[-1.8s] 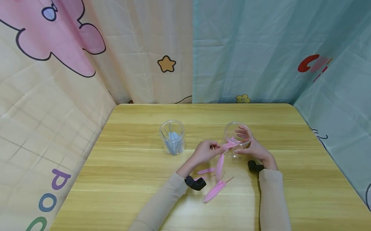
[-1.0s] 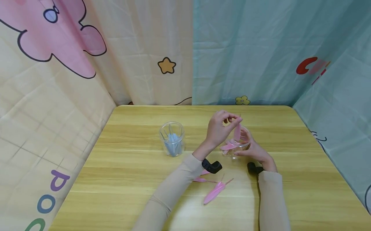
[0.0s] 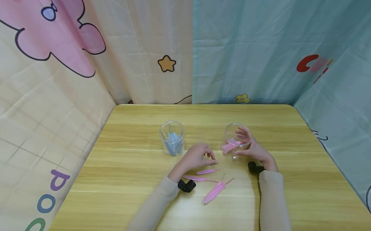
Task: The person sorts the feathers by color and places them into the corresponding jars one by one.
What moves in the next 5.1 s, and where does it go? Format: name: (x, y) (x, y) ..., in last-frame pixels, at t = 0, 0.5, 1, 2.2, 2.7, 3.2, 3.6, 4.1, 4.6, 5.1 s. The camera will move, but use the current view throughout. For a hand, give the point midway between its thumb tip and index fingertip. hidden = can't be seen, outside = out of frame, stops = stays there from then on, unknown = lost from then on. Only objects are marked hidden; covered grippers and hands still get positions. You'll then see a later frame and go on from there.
pink feather: (196, 178) hidden hidden (232, 132) (233, 139) hidden hidden hidden hidden hidden
pink feather: (207, 171) (207, 171) (207, 171) (207, 171) (207, 171) (207, 171) (207, 171) (208, 167) (209, 164) (210, 162)
left hand: (215, 163) (209, 184) (209, 185) (235, 120) (239, 125) (223, 135) (219, 163) (216, 168) (216, 167) (219, 157)

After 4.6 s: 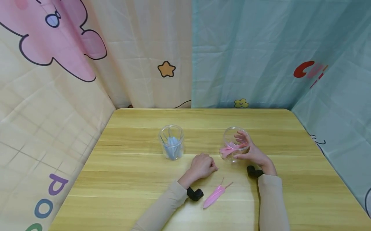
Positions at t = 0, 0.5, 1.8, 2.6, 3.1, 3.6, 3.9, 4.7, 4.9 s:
pink feather: (208, 168) (208, 165) (229, 147) hidden hidden hidden hidden hidden hidden
pink feather: (214, 196) (214, 196) (214, 196) (214, 196) (214, 196) (212, 198) (210, 197) (208, 182) (213, 169)
left hand: (215, 171) (218, 160) (234, 127) (230, 176) (226, 193) (226, 192) (225, 191) (226, 172) (228, 159)

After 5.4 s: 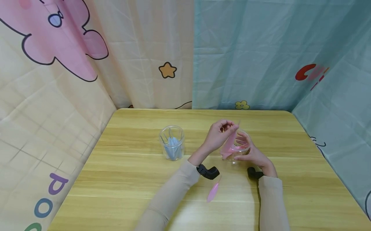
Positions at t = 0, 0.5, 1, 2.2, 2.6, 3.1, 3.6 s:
pink feather: (230, 141) (235, 137) (234, 147) hidden hidden hidden hidden
pink feather: (213, 191) (213, 191) (213, 191) hidden hidden (219, 171) (231, 143)
left hand: (236, 127) (240, 126) (229, 149) (219, 186) (219, 185) (228, 164) (239, 129)

